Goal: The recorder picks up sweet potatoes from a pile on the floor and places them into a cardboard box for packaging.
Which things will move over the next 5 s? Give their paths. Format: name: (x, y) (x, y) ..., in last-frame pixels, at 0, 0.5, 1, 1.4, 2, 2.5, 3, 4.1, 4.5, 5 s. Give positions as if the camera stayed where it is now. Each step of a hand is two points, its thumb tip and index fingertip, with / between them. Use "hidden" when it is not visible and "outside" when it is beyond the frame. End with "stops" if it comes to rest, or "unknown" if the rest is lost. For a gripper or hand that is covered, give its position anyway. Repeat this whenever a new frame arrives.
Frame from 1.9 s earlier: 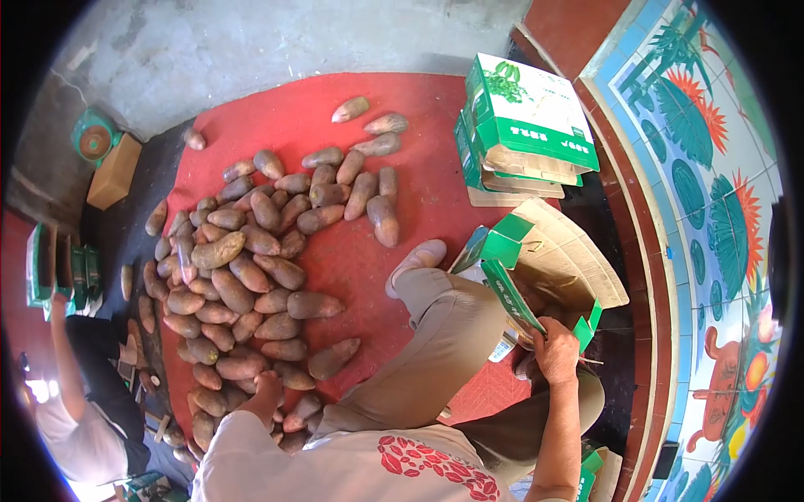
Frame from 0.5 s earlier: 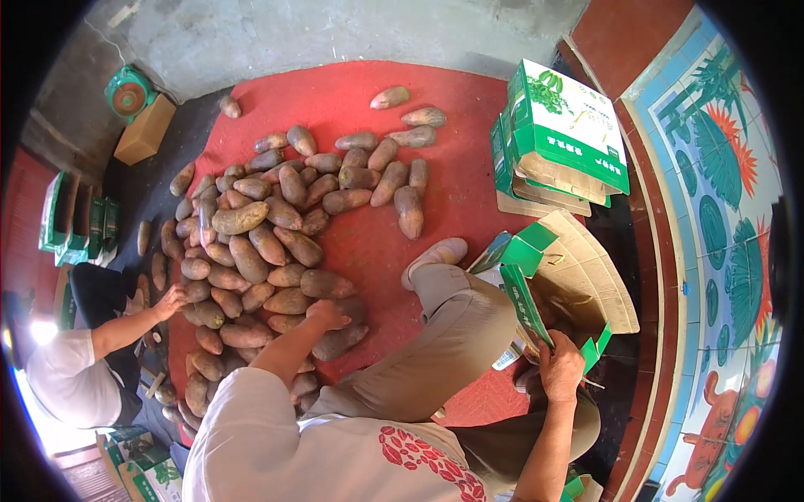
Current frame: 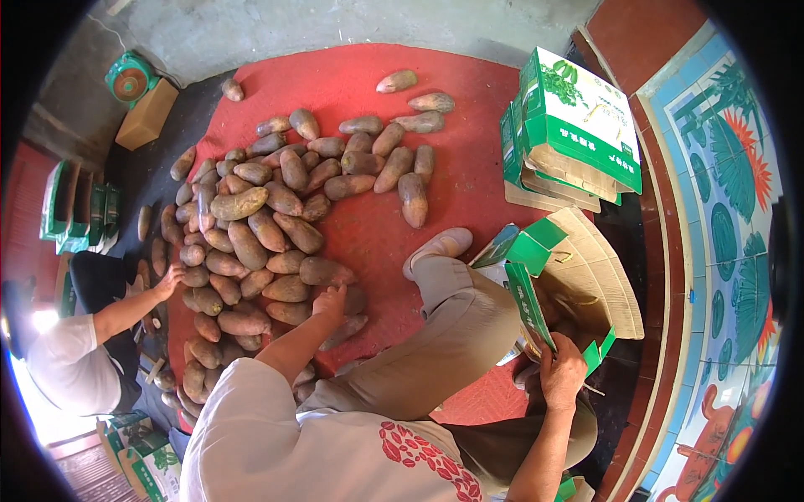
tapered brown sweet potato: (344, 330) (344, 330) (344, 330) (344, 330) (344, 329) (348, 330) (328, 334) (266, 269) stops
left hand: (350, 318)/(343, 284) (339, 314)/(327, 287) (302, 302)/(290, 287) (316, 314)/(316, 290) (340, 345)/(344, 317) (341, 347)/(351, 317) (347, 336)/(340, 303) (287, 313)/(264, 293) (271, 250)/(241, 230) (291, 273)/(279, 250)
right hand: (549, 347)/(555, 338) (543, 346)/(551, 336) (546, 347)/(553, 335) (549, 344)/(557, 334) (553, 348)/(559, 338) (555, 349)/(560, 339) (556, 348)/(562, 335) (554, 344)/(561, 333) (550, 342)/(561, 335) (600, 355)/(600, 354)

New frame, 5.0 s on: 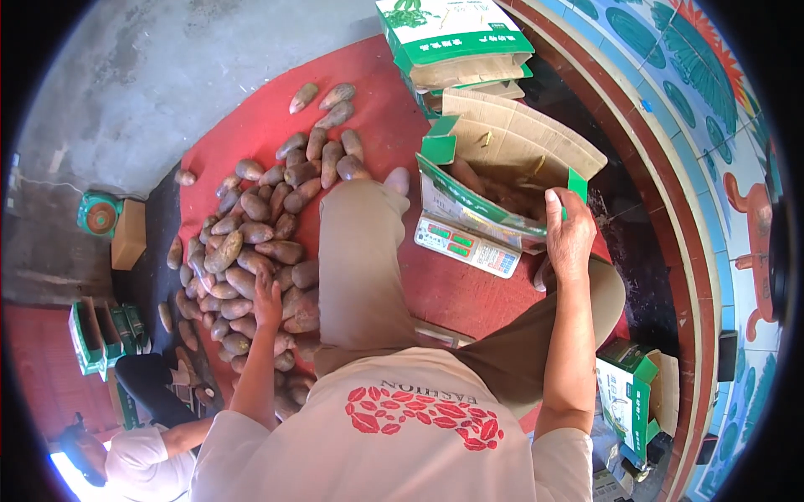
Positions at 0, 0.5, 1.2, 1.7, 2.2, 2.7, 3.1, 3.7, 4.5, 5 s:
left hand: (279, 283)/(264, 271) (311, 360)/(308, 360) (332, 368)/(318, 355) (331, 363)/(315, 347) (350, 377)/(350, 357) (353, 386)/(357, 373) (353, 375)/(355, 369) (342, 386)/(343, 373) (335, 344)/(323, 318) (348, 341)/(336, 320)
right hand: (552, 194)/(557, 195) (563, 195)/(569, 196) (532, 197)/(537, 196) (601, 187)/(598, 189) (623, 197)/(619, 198) (624, 211)/(620, 213) (620, 212)/(617, 215) (609, 205)/(606, 208) (582, 196)/(583, 197) (578, 206)/(578, 207)

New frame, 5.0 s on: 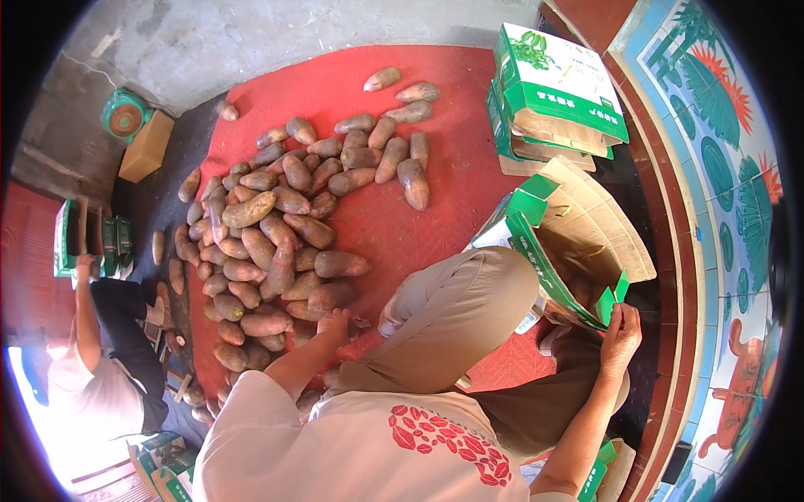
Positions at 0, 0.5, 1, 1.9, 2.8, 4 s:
large reddish sweet potato: (347, 328) (341, 280) (366, 243) (357, 251) (423, 205) (560, 249)
clear plastic scrap: hidden hidden (383, 219) (433, 188) hidden hidden
left hand: (351, 341)/(346, 316) (336, 295)/(321, 271) (351, 264)/(337, 233) (339, 274)/(328, 235) (400, 221)/(390, 186) (541, 220)/(549, 188)
right hand: (623, 307)/(622, 306) (623, 303)/(622, 303) (610, 282)/(611, 276) (449, 188)/(452, 187) (606, 248)/(604, 249) (561, 283)/(573, 267)

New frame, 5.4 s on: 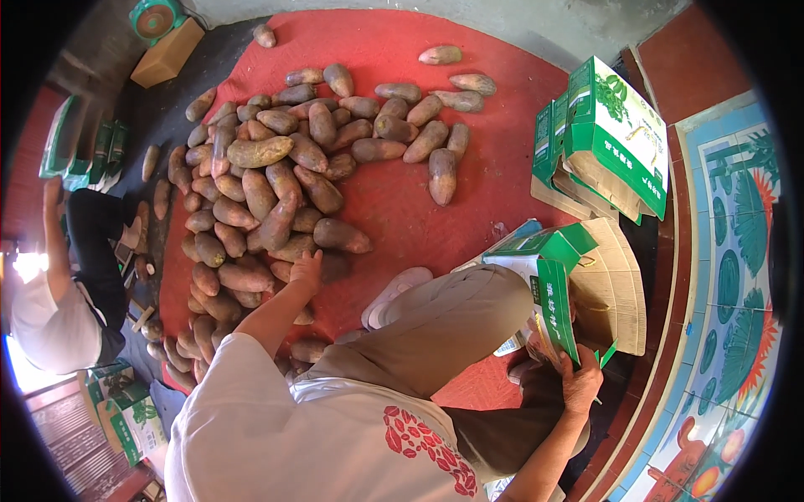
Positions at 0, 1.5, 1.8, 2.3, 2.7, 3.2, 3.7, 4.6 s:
open green and white cardboard box: (578, 295) (582, 294) (583, 302) (578, 306) (579, 302) (579, 300) (581, 298) (593, 310)
left hand: (321, 284)/(319, 250) (320, 281)/(311, 247) (318, 278)/(301, 249) (312, 286)/(300, 255) (324, 281)/(312, 249) (322, 280)/(316, 248) (319, 278)/(307, 246) (287, 228)/(275, 223)
right hand: (568, 355)/(578, 349) (569, 352)/(578, 347) (566, 352)/(576, 347) (565, 341)/(581, 331) (568, 345)/(582, 341) (567, 354)/(576, 343) (562, 353)/(566, 343) (637, 343)/(621, 321)

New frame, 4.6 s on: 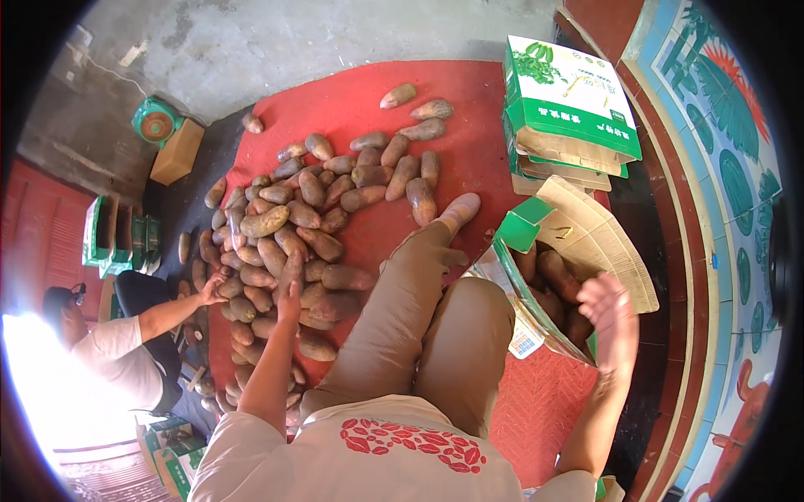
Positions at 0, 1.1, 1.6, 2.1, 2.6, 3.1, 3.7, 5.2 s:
open green and white cardboard box: (563, 274) (569, 275) (568, 276) (568, 280) (564, 269) (552, 271) (572, 375) (552, 478)
left hand: (294, 280)/(287, 279) (321, 272)/(326, 271) (321, 260)/(322, 253) (339, 278)/(326, 262) (476, 278)/(494, 243) (510, 294)/(512, 287) (531, 404)/(530, 400) (543, 259)/(546, 222)
right hand: (626, 292)/(604, 276) (585, 341)/(584, 334) (597, 332)/(599, 325) (627, 321)/(629, 312) (623, 259)/(639, 241) (607, 263)/(603, 263) (616, 399)/(618, 404) (516, 419)/(520, 422)

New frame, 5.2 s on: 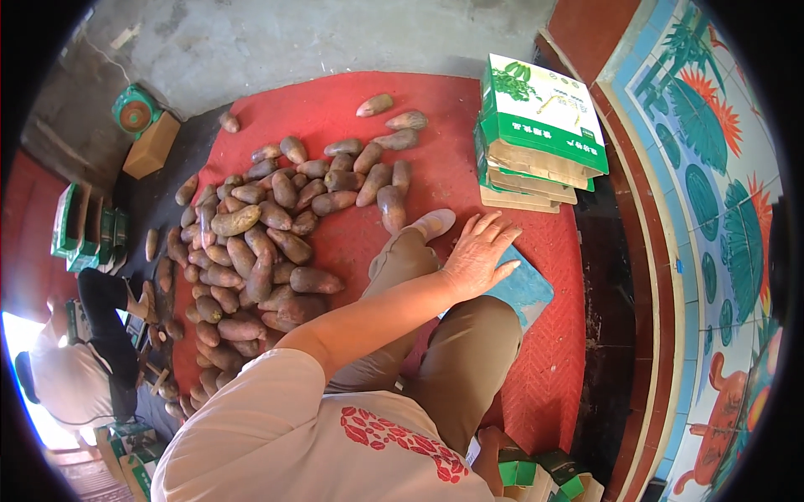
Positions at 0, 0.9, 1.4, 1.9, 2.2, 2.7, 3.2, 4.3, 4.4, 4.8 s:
green and white printed cardboard box: (543, 117) (543, 117) (543, 117) (543, 117) (543, 117) (543, 117) (548, 115) (579, 177) (567, 190) (512, 269)
left hand: (517, 264)/(520, 229) (503, 251)/(506, 224) (490, 225)/(474, 184) (492, 210)/(458, 167) (480, 206)/(445, 165) unknown
right hand: (485, 427)/(488, 429) (471, 471)/(479, 469) (588, 334)/(584, 329) (526, 230)/(527, 222) (530, 167)/(530, 163) (537, 166)/(536, 171) (557, 146)/(554, 148) (635, 225)/(637, 209) (639, 249)/(645, 236) (593, 296)/(587, 283)

